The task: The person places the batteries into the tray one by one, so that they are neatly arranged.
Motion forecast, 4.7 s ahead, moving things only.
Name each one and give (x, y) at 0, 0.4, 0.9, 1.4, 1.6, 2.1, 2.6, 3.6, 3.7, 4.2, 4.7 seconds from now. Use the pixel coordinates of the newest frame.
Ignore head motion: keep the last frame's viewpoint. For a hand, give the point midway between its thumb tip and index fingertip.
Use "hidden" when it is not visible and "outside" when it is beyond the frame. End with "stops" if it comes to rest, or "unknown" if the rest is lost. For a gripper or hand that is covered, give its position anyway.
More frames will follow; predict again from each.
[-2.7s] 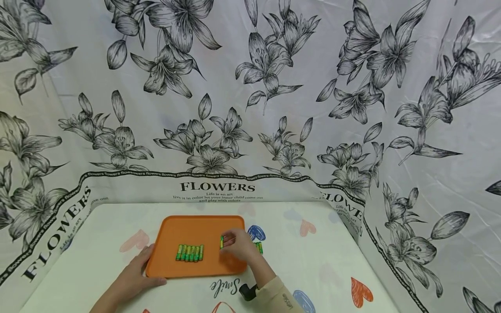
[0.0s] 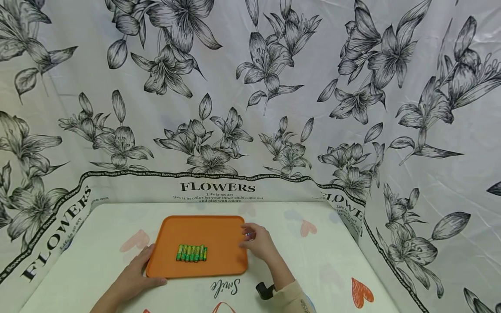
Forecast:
green and yellow battery: (261, 248) (261, 248) (261, 248) (262, 248) (261, 248) (260, 243) (252, 237) (225, 242) (222, 243) (211, 251) (208, 253)
right hand: (234, 237) (248, 240) (254, 248) (254, 251) (255, 251) (254, 245) (245, 241) (217, 246) (215, 247) (201, 255) (200, 256)

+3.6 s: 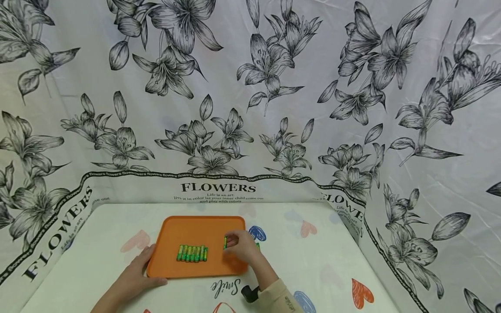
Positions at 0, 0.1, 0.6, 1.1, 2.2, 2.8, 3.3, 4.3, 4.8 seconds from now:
green and yellow battery: (225, 243) (223, 243) (212, 251) stops
right hand: (218, 246) (215, 247) (202, 255) (201, 256) (219, 240) (243, 237) (252, 245) (253, 252) (252, 245)

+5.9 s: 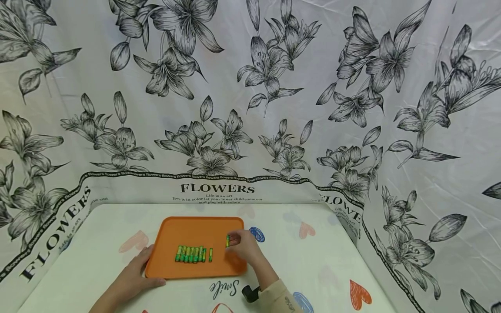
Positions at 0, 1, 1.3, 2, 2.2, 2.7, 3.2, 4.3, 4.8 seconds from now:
green and yellow battery: (228, 241) (212, 251) stops
green and yellow battery: (254, 251) (254, 251) (254, 251) (254, 251) (254, 251) (254, 251) (254, 251) (252, 244) (239, 242)
right hand: (220, 244) (205, 255) (204, 255) (216, 245) (223, 241) (242, 241) (246, 249) (245, 247) (231, 244)

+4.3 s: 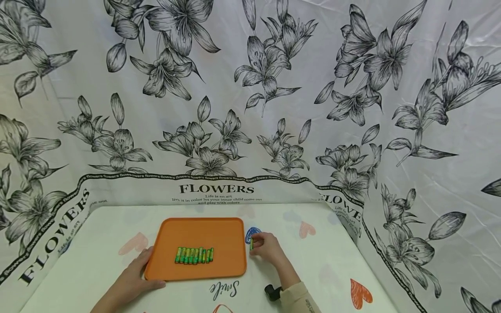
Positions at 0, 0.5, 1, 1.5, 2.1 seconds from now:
green and yellow battery: (251, 244) (239, 242) (221, 247) (214, 252) (214, 254)
right hand: (244, 247) (231, 245) (214, 251) (206, 256) (206, 255)

